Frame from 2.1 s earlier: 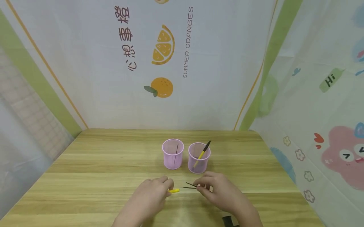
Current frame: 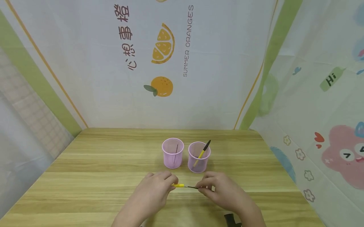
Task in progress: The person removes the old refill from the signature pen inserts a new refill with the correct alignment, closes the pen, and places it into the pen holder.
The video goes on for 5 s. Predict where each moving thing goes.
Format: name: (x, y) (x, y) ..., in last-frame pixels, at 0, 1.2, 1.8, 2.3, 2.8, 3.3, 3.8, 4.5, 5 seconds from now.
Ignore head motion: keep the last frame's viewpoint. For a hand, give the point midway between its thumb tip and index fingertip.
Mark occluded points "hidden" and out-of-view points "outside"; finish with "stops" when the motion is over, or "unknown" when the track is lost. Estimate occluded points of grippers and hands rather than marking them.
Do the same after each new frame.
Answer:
yellow pen barrel: (179, 185) (186, 189) (185, 188) (185, 189) (184, 190) stops
black pen grip with refill: (199, 188) (197, 189) (197, 187) (197, 187) (195, 188) stops
left hand: (172, 188) (179, 192) (179, 190) (179, 191) (180, 193) stops

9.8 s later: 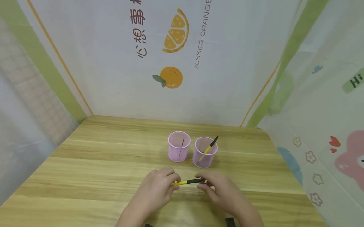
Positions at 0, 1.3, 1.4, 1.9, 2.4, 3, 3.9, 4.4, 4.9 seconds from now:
yellow pen barrel: (181, 183) (192, 188) (193, 188) (196, 182) (205, 177) (205, 182) (211, 145) (212, 146) (208, 149)
black pen grip with refill: (194, 181) (198, 186) (198, 187) (205, 177) (211, 175) (216, 163) (223, 146) (221, 143) (216, 144)
left hand: (177, 186) (191, 191) (192, 192) (189, 190) (186, 191) (184, 191) (182, 193) stops
right hand: (194, 185) (199, 188) (198, 187) (205, 179) (207, 176) (207, 181) (223, 148) (222, 142) (216, 143)

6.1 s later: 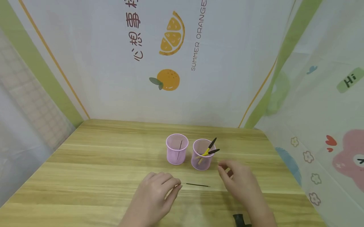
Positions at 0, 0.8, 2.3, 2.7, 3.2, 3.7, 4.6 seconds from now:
left hand: (178, 187) (174, 186) (173, 196) (173, 196) (171, 181) (167, 157) (186, 146)
right hand: (215, 168) (213, 176) (201, 193) (203, 189) (204, 188) (204, 187) (206, 180)

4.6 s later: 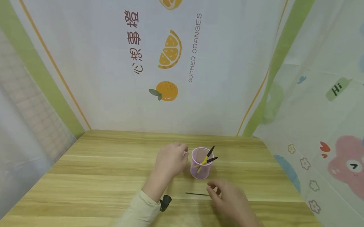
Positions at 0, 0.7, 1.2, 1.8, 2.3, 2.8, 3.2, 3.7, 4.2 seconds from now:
yellow and black pen: (206, 159) (206, 159) (205, 159) (207, 157) (205, 149) (198, 155) (198, 166) (195, 179) (196, 186)
left hand: (184, 153) (183, 154) (182, 154) (182, 156) (183, 156) (190, 159) (190, 173) (186, 180) (193, 189)
right hand: (205, 187) (211, 143) (208, 147) (208, 146) (210, 142) (210, 149) (211, 159) (203, 177) (200, 187)

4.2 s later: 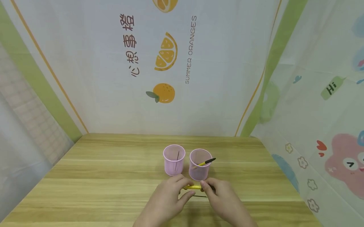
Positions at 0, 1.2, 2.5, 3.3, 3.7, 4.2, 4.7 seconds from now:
right hand: (198, 188) (193, 192) (192, 190) (196, 187) (193, 186) (197, 184) (196, 178)

